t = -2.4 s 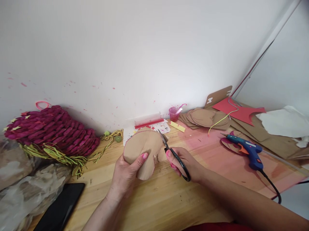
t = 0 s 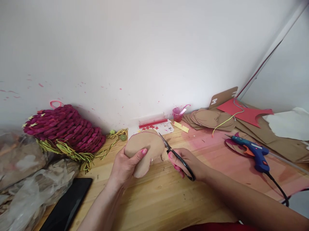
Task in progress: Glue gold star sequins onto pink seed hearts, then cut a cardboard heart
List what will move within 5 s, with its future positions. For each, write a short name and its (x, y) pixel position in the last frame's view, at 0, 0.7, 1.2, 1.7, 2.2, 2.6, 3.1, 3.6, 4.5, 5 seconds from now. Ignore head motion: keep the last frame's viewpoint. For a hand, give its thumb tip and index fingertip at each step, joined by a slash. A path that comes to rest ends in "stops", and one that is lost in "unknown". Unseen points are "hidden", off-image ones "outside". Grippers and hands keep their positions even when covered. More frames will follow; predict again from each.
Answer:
brown cardboard heart: (145, 149) (144, 148) (142, 148) (144, 150) (144, 150) (142, 150) (141, 150) (139, 148) (141, 157) (139, 151)
left hand: (147, 149)/(141, 140) (147, 149)/(140, 140) (142, 146)/(135, 139) (145, 149)/(136, 138) (144, 149)/(135, 138) (142, 150)/(134, 138) (142, 149)/(134, 137) (140, 148)/(130, 135) (141, 155)/(137, 143) (140, 150)/(132, 138)
right hand: (168, 153)/(178, 165) (167, 155)/(179, 166) (164, 159)/(179, 169) (167, 157)/(176, 168) (166, 158)/(178, 168) (166, 159)/(180, 168) (164, 161)/(180, 168) (165, 156)/(171, 170) (170, 170)/(170, 168) (167, 162)/(171, 168)

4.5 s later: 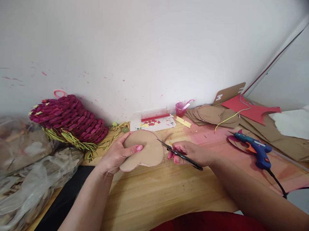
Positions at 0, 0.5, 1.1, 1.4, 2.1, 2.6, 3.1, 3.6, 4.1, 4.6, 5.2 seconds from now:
brown cardboard heart: (143, 149) (141, 143) (145, 145) (146, 146) (146, 146) (145, 146) (144, 147) (143, 147) (145, 136) (146, 138) (146, 138)
left hand: (143, 146)/(140, 135) (142, 142)/(134, 130) (146, 144)/(138, 133) (147, 145)/(139, 133) (147, 144)/(140, 134) (146, 144)/(140, 135) (145, 145)/(139, 135) (144, 146)/(139, 134) (147, 140)/(142, 131) (152, 142)/(138, 129) (151, 142)/(140, 129)
right hand: (171, 162)/(171, 160) (168, 154)/(172, 161) (167, 153)/(174, 158) (168, 151)/(175, 158) (165, 154)/(178, 159) (166, 154)/(180, 160) (165, 155)/(180, 161) (164, 158)/(179, 162) (165, 152)/(176, 157) (168, 147)/(177, 158) (169, 147)/(179, 158)

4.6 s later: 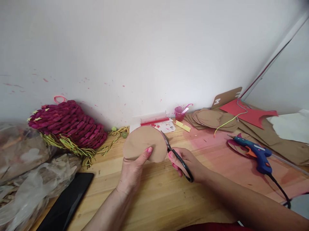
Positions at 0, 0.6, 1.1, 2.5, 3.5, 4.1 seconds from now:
left hand: (151, 147)/(138, 134) (150, 147)/(139, 134) (149, 146)/(138, 133) (152, 149)/(147, 137) stops
right hand: (168, 152)/(177, 164) (168, 153)/(179, 164) (166, 156)/(178, 165) stops

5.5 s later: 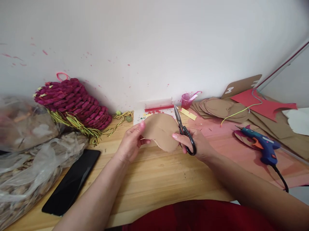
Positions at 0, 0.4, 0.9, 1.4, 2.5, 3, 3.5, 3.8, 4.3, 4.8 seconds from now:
brown cardboard heart: (160, 130) (142, 120) (145, 123) stops
black-handled scissors: (182, 130) (178, 144) (168, 151) (165, 148) stops
left hand: (146, 122)/(151, 124) (135, 117)/(134, 116) (140, 119)/(140, 119) (139, 118)/(139, 119) (141, 120)/(141, 119) (142, 121)/(141, 119) (142, 121)/(141, 120) (142, 121)/(141, 119) stops
right hand: (171, 134)/(179, 141) (172, 145)/(176, 153) (159, 159)/(175, 157) (156, 155)/(170, 155) (159, 157)/(175, 152) (160, 159)/(177, 153) (159, 158)/(176, 153) (160, 158)/(176, 154) (159, 157)/(176, 154) (158, 156)/(175, 156)

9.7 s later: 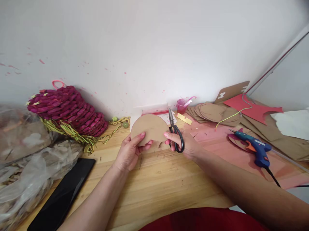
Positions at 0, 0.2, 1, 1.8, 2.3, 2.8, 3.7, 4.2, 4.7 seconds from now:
brown cardboard heart: (149, 130) (151, 129) (154, 145) (160, 143) (156, 139) (158, 158) (157, 149) (156, 147) (154, 147)
black-handled scissors: (174, 130) (176, 129) (177, 127) (178, 123) (176, 126) (172, 136) (175, 127) (176, 128) (174, 131)
left hand: (147, 134)/(145, 130) (147, 135)/(144, 131) (152, 140)/(151, 133) (158, 144)/(153, 134) (153, 139)/(147, 131) (153, 144)/(151, 133) (150, 141)/(142, 132) (148, 137)/(140, 130) (148, 135)/(143, 129)
right hand: (164, 133)/(167, 137) (165, 131)/(168, 135) (167, 133)/(170, 134) (168, 129)/(168, 127) (166, 135)/(166, 133) (165, 148)/(163, 144) (167, 133)/(170, 136) (165, 137)/(165, 131) (163, 139)/(162, 131)

